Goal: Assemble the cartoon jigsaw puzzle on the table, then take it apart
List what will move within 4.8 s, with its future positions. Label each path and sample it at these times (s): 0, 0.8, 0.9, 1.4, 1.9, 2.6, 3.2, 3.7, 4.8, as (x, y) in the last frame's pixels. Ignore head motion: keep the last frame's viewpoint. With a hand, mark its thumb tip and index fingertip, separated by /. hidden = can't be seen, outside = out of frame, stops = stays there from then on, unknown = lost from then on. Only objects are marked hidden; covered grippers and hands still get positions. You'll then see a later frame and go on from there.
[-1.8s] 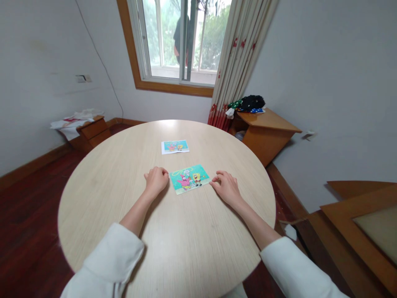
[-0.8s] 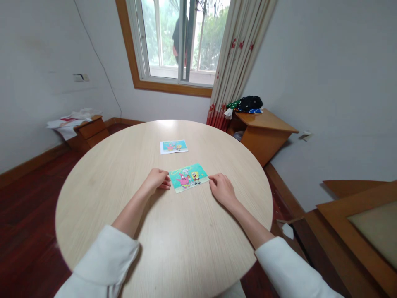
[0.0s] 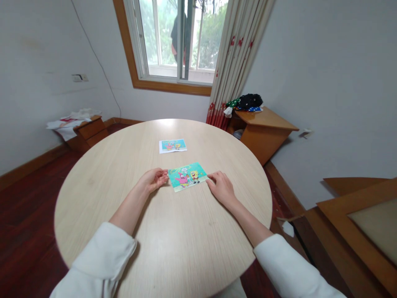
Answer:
left hand: (166, 173)/(166, 169) (171, 175)/(170, 181) (172, 176)/(171, 181) (176, 175)/(168, 179) (182, 174)/(178, 179) (166, 164)/(183, 168) (164, 164)/(182, 166) (164, 164)/(182, 167) (164, 162)/(181, 162)
right hand: (208, 180)/(207, 178) (208, 180)/(207, 178) (208, 180)/(208, 179) (208, 180)/(207, 179) (208, 180)/(207, 179) (208, 180)/(208, 178) (209, 180)/(207, 178) (202, 174)/(201, 166) (199, 175)/(198, 167)

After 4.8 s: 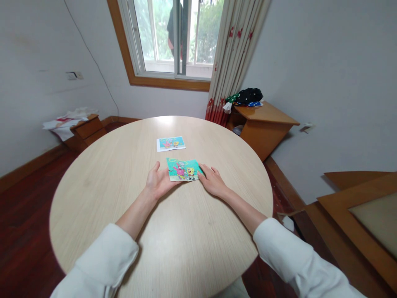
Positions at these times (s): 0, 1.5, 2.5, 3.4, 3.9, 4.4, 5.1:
cartoon jigsaw puzzle: (184, 171) (178, 171) (176, 172) (170, 180) (168, 180) (164, 176) (162, 174)
left hand: (161, 161)/(179, 161) (169, 164)/(180, 160) (170, 164)/(181, 158) (169, 166)/(183, 164) (165, 165)/(179, 162) (159, 164)/(170, 156) unknown
right hand: (198, 173)/(197, 165) (194, 172)/(191, 164) (194, 173)/(191, 165) (188, 173)/(186, 163) (181, 178)/(182, 161) (151, 176)/(159, 160) (150, 175)/(157, 156)

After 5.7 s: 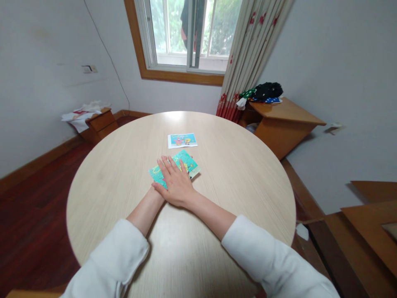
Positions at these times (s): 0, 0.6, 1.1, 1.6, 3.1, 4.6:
cartoon jigsaw puzzle: (172, 173) (170, 173) (171, 172) (156, 166) (153, 163) (147, 162)

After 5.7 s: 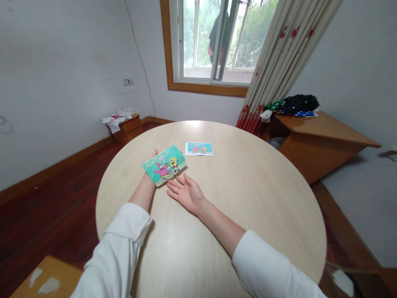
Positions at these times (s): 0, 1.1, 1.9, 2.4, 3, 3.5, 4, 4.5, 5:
cartoon jigsaw puzzle: (165, 165) (178, 170) (186, 177) (182, 176) (184, 171) (187, 168) (189, 164) stops
left hand: (157, 149)/(177, 153) (169, 153)/(189, 157) (180, 156)/(199, 166) (171, 152)/(190, 154) (166, 151)/(181, 151) (177, 155)/(191, 155) (181, 158)/(192, 157) (175, 152)/(189, 152) (181, 154)/(188, 155)
right hand: (183, 175)/(176, 176) (204, 162)/(193, 160) (192, 169)/(183, 165) (192, 165)/(180, 167) (203, 160)/(189, 161) (205, 154)/(194, 150) (195, 152)/(190, 152) (195, 155)/(191, 154) (185, 162)/(185, 155)

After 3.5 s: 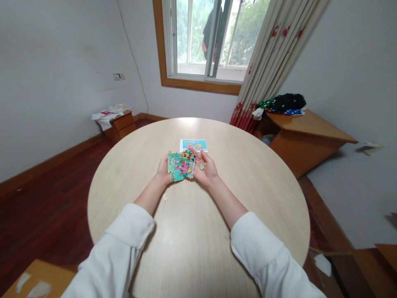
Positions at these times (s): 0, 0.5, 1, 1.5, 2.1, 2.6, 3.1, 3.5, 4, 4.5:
cartoon jigsaw puzzle: (182, 165) (184, 160) (182, 159) (182, 160) (184, 161) (191, 158) (188, 174) stops
left hand: (172, 152)/(186, 152) (177, 154)/(187, 154) (170, 149)/(184, 149) (176, 151)/(183, 152) (177, 150)/(182, 152) (191, 162)/(190, 158) (184, 158)/(185, 158) (184, 182)/(188, 164) (185, 169)/(187, 167) (185, 156)/(182, 158)
right hand: (200, 150)/(189, 147) (190, 148)/(186, 149) (190, 151)/(186, 150) (180, 159)/(180, 152) (184, 154)/(182, 156) (192, 150)/(194, 158) (192, 155)/(190, 153) (190, 180)/(192, 159) (194, 168)/(191, 166) (196, 151)/(195, 155)

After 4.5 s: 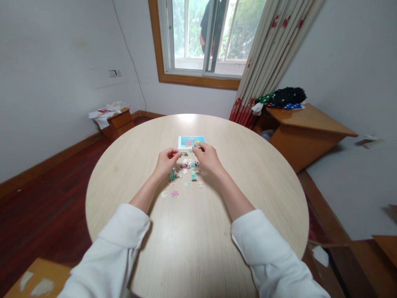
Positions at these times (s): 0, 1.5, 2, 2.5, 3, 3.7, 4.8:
left hand: (183, 153)/(180, 155) (182, 156)/(179, 157) (179, 162)/(183, 157) (184, 159)/(182, 163) (181, 160)/(180, 161) (185, 157)/(180, 163) (184, 156)/(182, 159)
right hand: (194, 148)/(193, 152) (195, 154)/(189, 152) (189, 166)/(188, 165) (188, 157)/(187, 155) (185, 160)/(184, 156) (183, 161)/(185, 161) (187, 154)/(198, 163)

